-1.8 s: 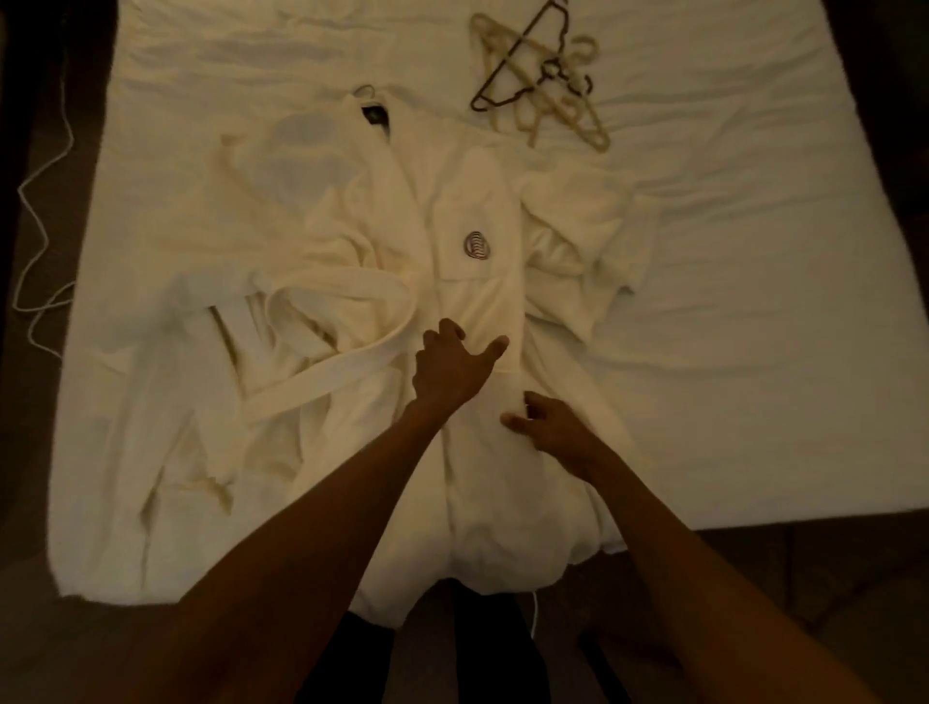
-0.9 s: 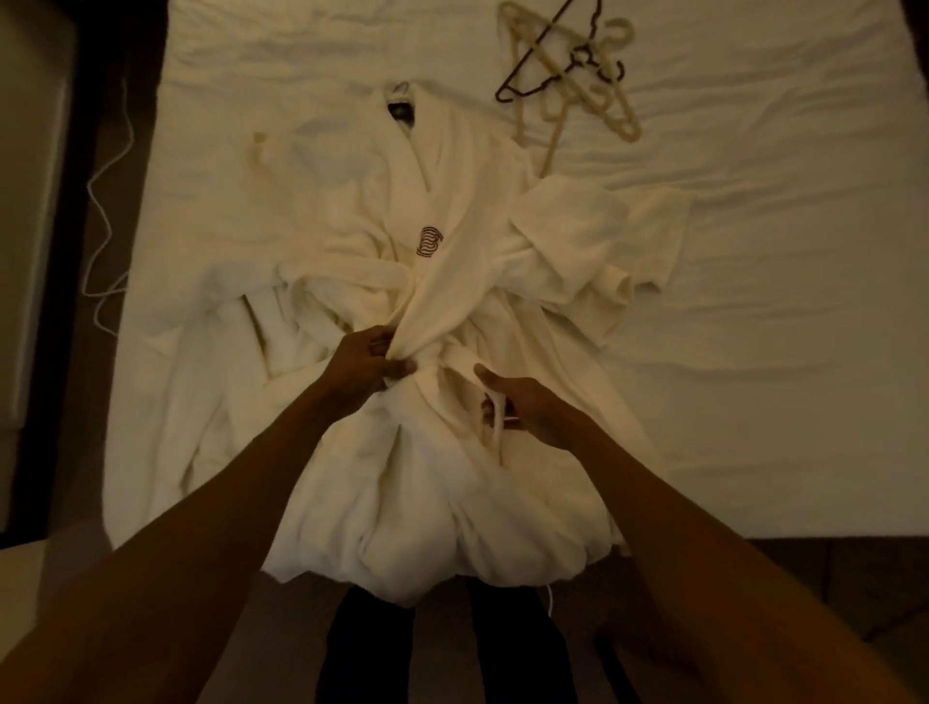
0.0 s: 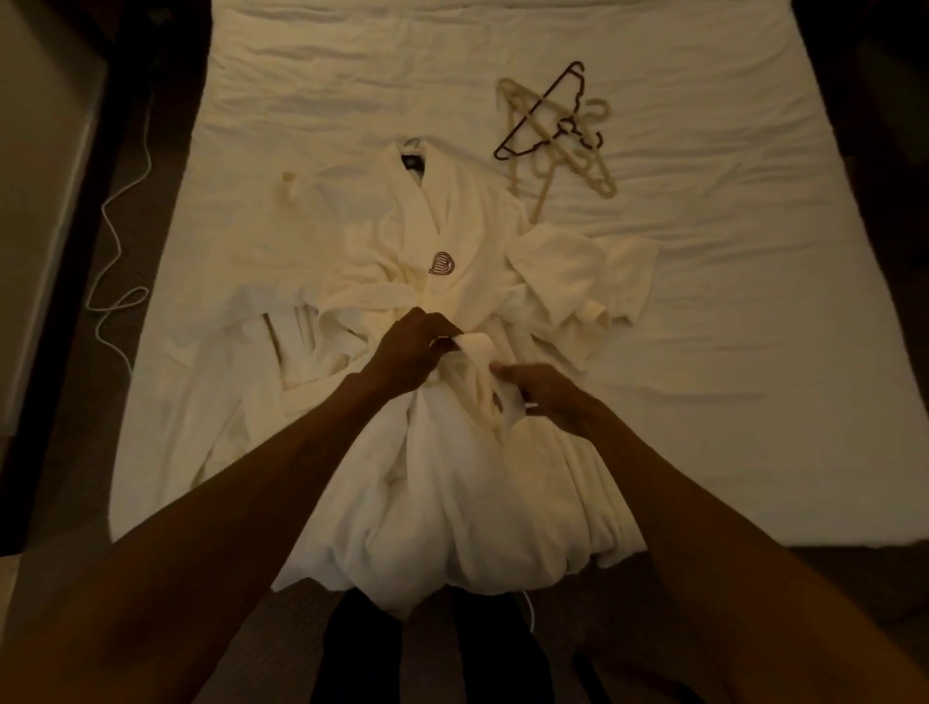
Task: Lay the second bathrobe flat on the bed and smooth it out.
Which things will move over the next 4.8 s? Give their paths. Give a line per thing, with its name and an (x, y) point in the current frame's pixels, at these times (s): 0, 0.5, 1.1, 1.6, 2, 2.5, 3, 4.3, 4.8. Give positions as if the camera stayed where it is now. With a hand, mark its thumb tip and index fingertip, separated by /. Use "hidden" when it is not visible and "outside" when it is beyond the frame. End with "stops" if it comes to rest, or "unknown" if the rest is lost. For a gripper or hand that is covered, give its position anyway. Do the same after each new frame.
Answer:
white bathrobe on hanger: (457, 377) (448, 374) (443, 371) (434, 367) (433, 364) (425, 369) (368, 424) (60, 356) outside
white bathrobe belt: (472, 348) (497, 286) (478, 263) (446, 271) (429, 237) (440, 268) (467, 213) outside outside
left hand: (452, 342)/(453, 337) (486, 328)/(493, 274) (458, 309)/(464, 302) (394, 241)/(394, 258) (406, 260)/(400, 253) (377, 336)/(359, 325) (344, 50)/(344, 7) unknown
right hand: (492, 367)/(493, 392) (494, 249)/(507, 282) (512, 237)/(515, 269) (498, 289)/(519, 326) (498, 191)/(502, 223) (503, 240)/(506, 273) outside/(498, 30) unknown

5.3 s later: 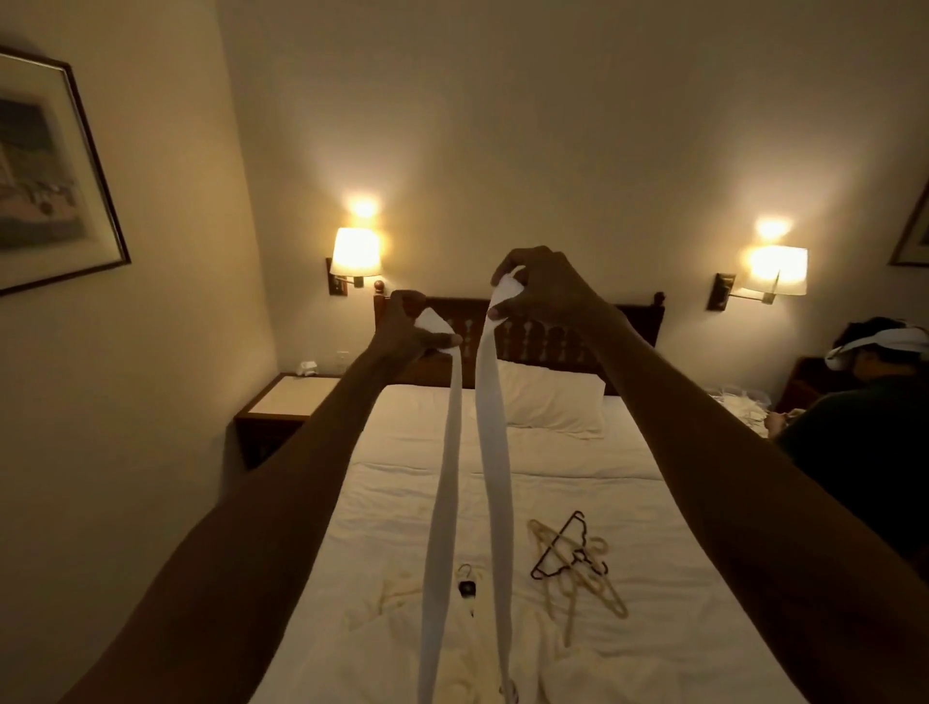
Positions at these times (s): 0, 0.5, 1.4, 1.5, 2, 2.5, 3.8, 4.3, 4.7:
white bathrobe on hanger: (472, 675) (457, 638) (466, 644) (465, 650) (474, 659) (459, 663) outside outside outside
white bathrobe belt: (496, 486) (474, 440) (498, 446) (496, 452) (502, 461) (475, 473) (509, 489) (512, 519) (475, 568)
left hand: (461, 340)/(427, 301) (459, 335)/(463, 334) (471, 352)/(473, 347) (471, 349)/(469, 344) (476, 366)/(474, 364) (480, 359)/(457, 350) (497, 464)/(493, 469) (475, 501)/(475, 504) (372, 578)/(382, 580)
right hand: (486, 312)/(495, 282) (479, 325)/(478, 315) (494, 345)/(487, 357) (497, 350)/(489, 359) (512, 352)/(507, 356) (480, 407)/(475, 401) (531, 458)/(508, 453) (537, 496)/(526, 487) (584, 576)/(587, 567)

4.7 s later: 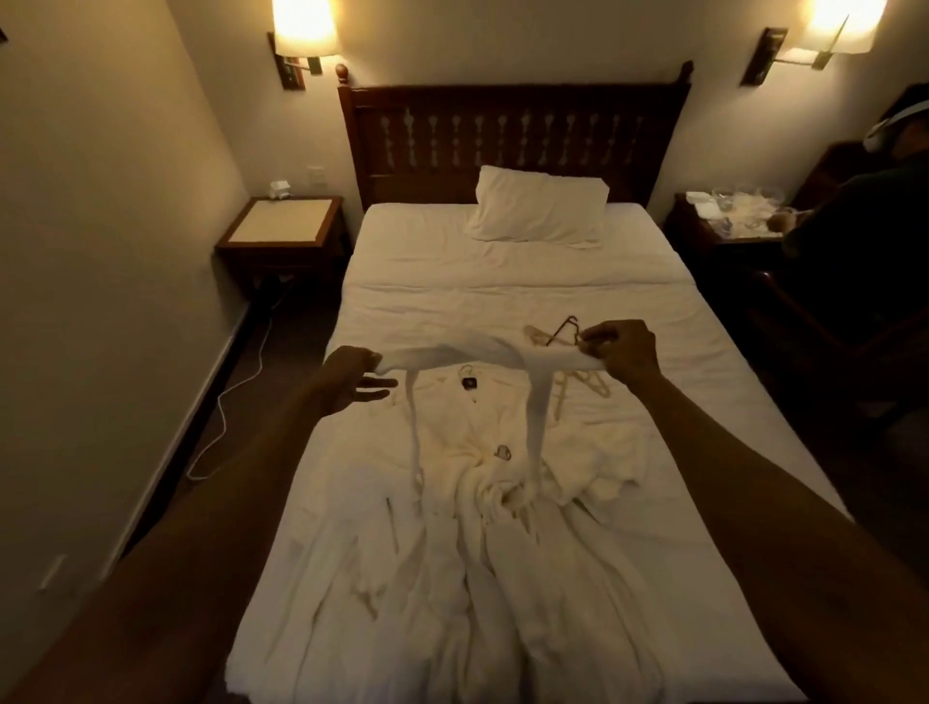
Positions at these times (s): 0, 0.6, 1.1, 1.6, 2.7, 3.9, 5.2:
white bathrobe belt: (476, 351) (477, 475) (471, 507) (459, 514) (453, 544) (455, 503) (466, 510)
left hand: (378, 364)/(388, 366) (340, 470)/(340, 472) (397, 530)/(382, 524) (426, 517)/(408, 516) (376, 572)/(368, 552) (334, 528)/(331, 533) (402, 523)/(388, 511)
right hand: (581, 350)/(584, 344) (607, 472)/(604, 468) (540, 504)/(548, 502) (495, 518)/(508, 513) (519, 516)/(535, 506) (550, 493)/(565, 492) (518, 504)/(540, 499)

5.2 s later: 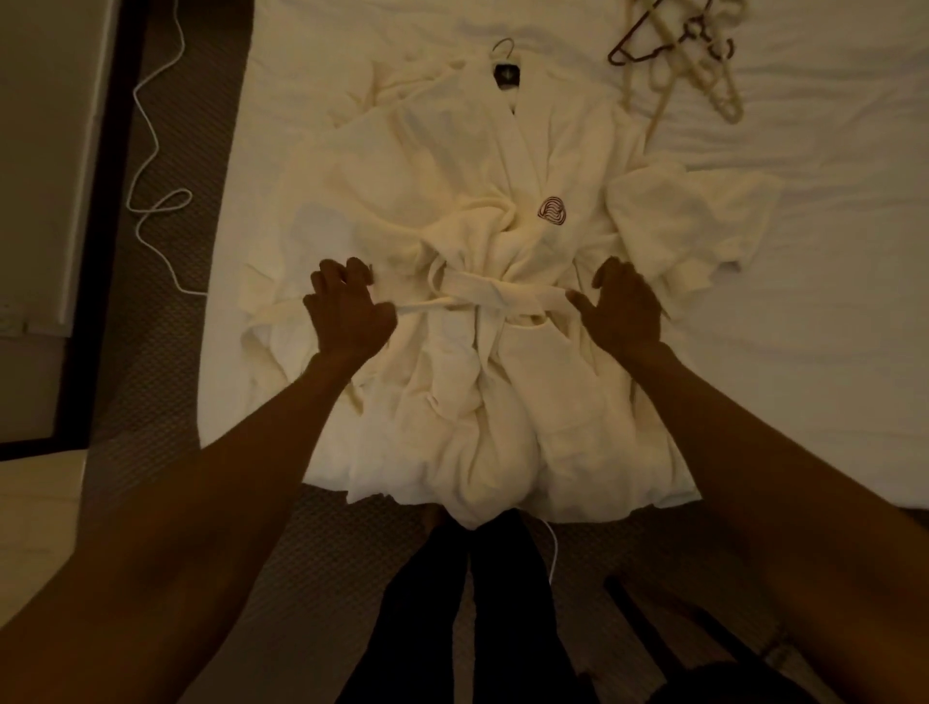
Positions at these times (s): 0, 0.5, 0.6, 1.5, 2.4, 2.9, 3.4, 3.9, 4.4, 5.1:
white bathrobe on hanger: (491, 298) (494, 296) (496, 298) (525, 271) (512, 269) (510, 261) (501, 267) (496, 277) (500, 267) (498, 259)
white bathrobe belt: (486, 295) (491, 296) (490, 296) (540, 179) (505, 206) (516, 187) (496, 223) (491, 279) (508, 281) (485, 281)
left hand: (387, 309)/(365, 289) (420, 285)/(426, 300) (410, 276)/(413, 283) (525, 164)/(543, 144) (450, 156)/(467, 165) (514, 169)/(500, 179) (379, 209)/(354, 230) (324, 264)/(290, 270) (484, 272)/(462, 268) (428, 276)/(420, 255)
right hand: (571, 293)/(606, 287) (570, 268)/(558, 286) (579, 265)/(569, 279) (564, 43)/(554, 87) (514, 148)/(512, 182) (534, 115)/(533, 165) (588, 178)/(647, 202) (612, 233)/(664, 248) (538, 266)/(538, 259) (549, 252)/(554, 256)

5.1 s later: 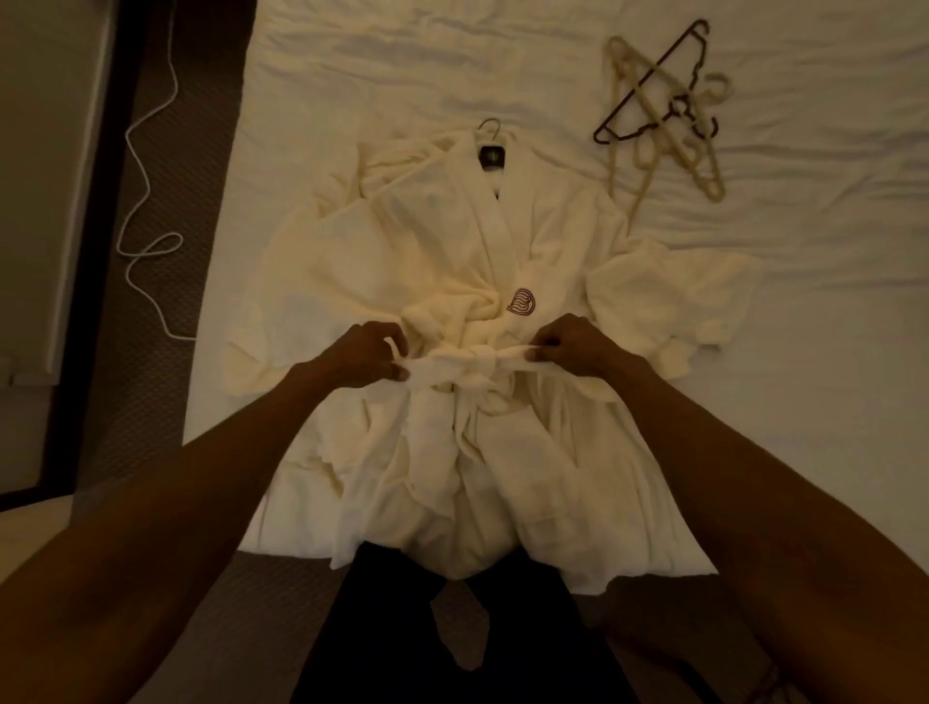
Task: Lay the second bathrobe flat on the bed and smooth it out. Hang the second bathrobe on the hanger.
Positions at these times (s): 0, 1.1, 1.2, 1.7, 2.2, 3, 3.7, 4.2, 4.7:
white bathrobe on hanger: (476, 363) (482, 329) (483, 331) (485, 306) (448, 313) hidden hidden hidden hidden
white bathrobe belt: (467, 363) (472, 388) (472, 388) (470, 372) (443, 412) hidden hidden outside outside
left hand: (407, 382)/(399, 359) (497, 142)/(488, 130) (496, 152)/(487, 144) (509, 97)/(507, 100) outside unknown
right hand: (527, 357)/(533, 357) (516, 186)/(543, 170) (515, 190)/(541, 175) (537, 169)/(557, 156) outside unknown

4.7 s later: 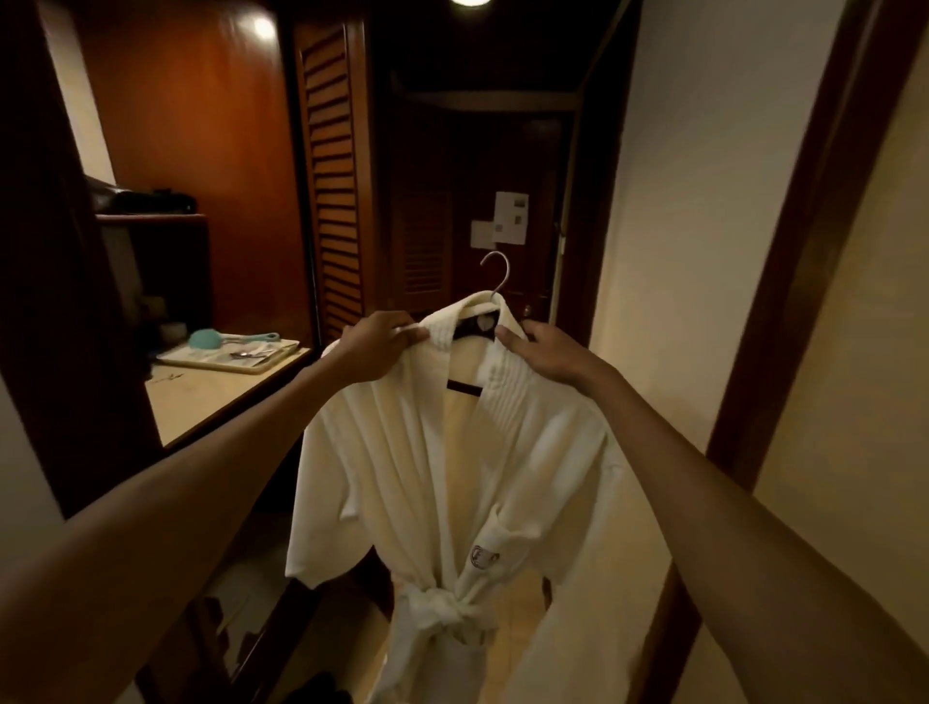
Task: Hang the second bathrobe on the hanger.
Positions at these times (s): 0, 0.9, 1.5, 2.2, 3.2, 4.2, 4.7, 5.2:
white bathrobe on hanger: (457, 530) (460, 359) (474, 313) (441, 289) (376, 266) (339, 249) (340, 253) (357, 260)
white bathrobe belt: (438, 610) (452, 412) (478, 350) (440, 317) hidden (336, 274) (339, 277) (356, 275)
left hand: (425, 329)/(421, 339) (456, 257)/(455, 269) (469, 228)/(471, 227) (439, 221)/(438, 226) (352, 204)/(351, 203) (322, 207)/(316, 202) (323, 216)/(318, 210) (338, 224)/(335, 222)
right hand: (495, 323)/(501, 344) (489, 248)/(491, 264) (470, 242)/(468, 249) (444, 238)/(441, 237) (368, 224)/(373, 231) (335, 197)/(338, 199) (334, 204)/(335, 203) (355, 218)/(355, 210)

